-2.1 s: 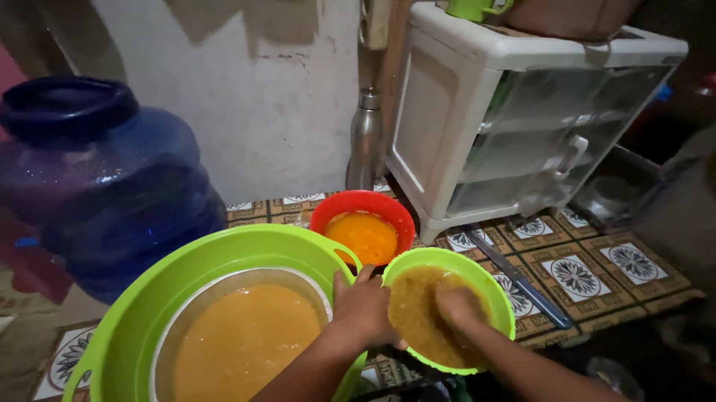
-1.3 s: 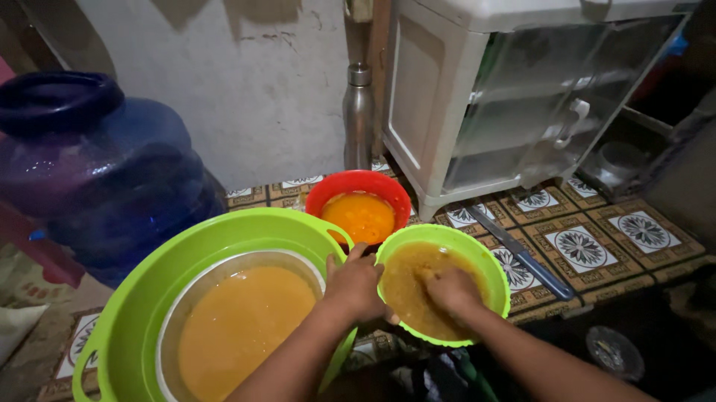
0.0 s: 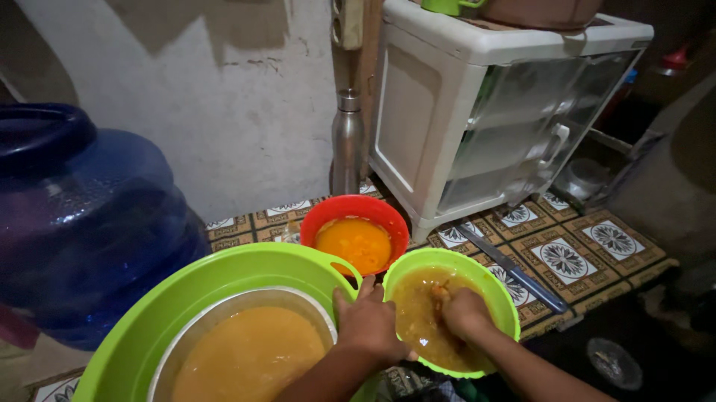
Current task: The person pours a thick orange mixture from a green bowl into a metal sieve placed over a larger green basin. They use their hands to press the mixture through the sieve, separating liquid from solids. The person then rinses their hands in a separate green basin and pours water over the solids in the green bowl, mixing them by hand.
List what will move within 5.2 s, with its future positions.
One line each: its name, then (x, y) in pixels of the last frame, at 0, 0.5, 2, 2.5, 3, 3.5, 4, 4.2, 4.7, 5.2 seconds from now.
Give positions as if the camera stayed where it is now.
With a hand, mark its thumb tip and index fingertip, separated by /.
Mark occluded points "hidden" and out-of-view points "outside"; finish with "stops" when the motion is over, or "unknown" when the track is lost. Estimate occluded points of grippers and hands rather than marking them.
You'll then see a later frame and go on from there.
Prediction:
clump of orange-brown fruit pulp: (440, 295) (440, 302) hidden (432, 327) (438, 305) (433, 309) (434, 307) (429, 312) (437, 303) (438, 305)
right hand: (436, 290)/(445, 306) (444, 312)/(444, 308) (415, 354)/(429, 339) (425, 317)/(415, 313) (441, 308)/(438, 307) (431, 306)/(426, 310) (432, 299)/(440, 311) (430, 316)/(421, 314) (437, 304)/(443, 307) (438, 318)/(440, 308)

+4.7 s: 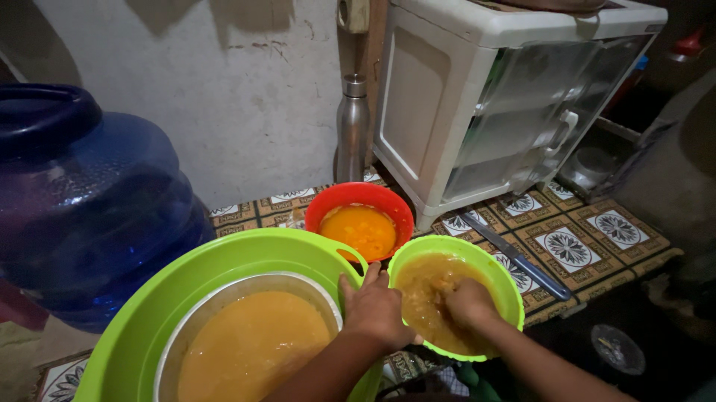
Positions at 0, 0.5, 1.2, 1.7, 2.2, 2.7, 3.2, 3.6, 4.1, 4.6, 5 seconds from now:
clump of orange-brown fruit pulp: (443, 290) (444, 292) hidden hidden hidden (430, 307) (442, 289) (440, 288) (443, 283) (436, 291) (441, 283)
right hand: (443, 291)/(448, 294) (444, 304)/(445, 295) (418, 309)/(413, 276) (420, 322)/(424, 305) (426, 339)/(430, 334) (423, 294)/(415, 294) (440, 295)/(431, 295) (431, 289)/(441, 298) (445, 295)/(447, 292) (435, 294)/(437, 297) (443, 283)/(449, 289)

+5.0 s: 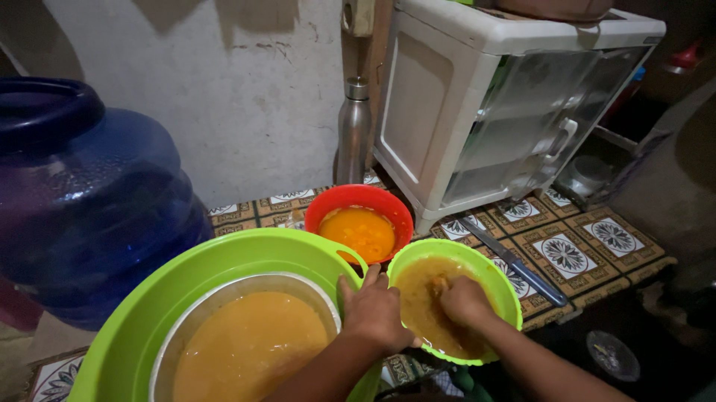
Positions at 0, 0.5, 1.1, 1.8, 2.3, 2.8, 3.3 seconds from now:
clump of orange-brown fruit pulp: (440, 287) (441, 289) (454, 290) hidden hidden (436, 327) (457, 296)
right hand: (441, 286)/(447, 293) (448, 296)/(445, 299) (455, 296)/(455, 298) (412, 310)/(408, 282) (428, 343)/(439, 338) (426, 338)/(419, 340) (454, 276)/(442, 285)

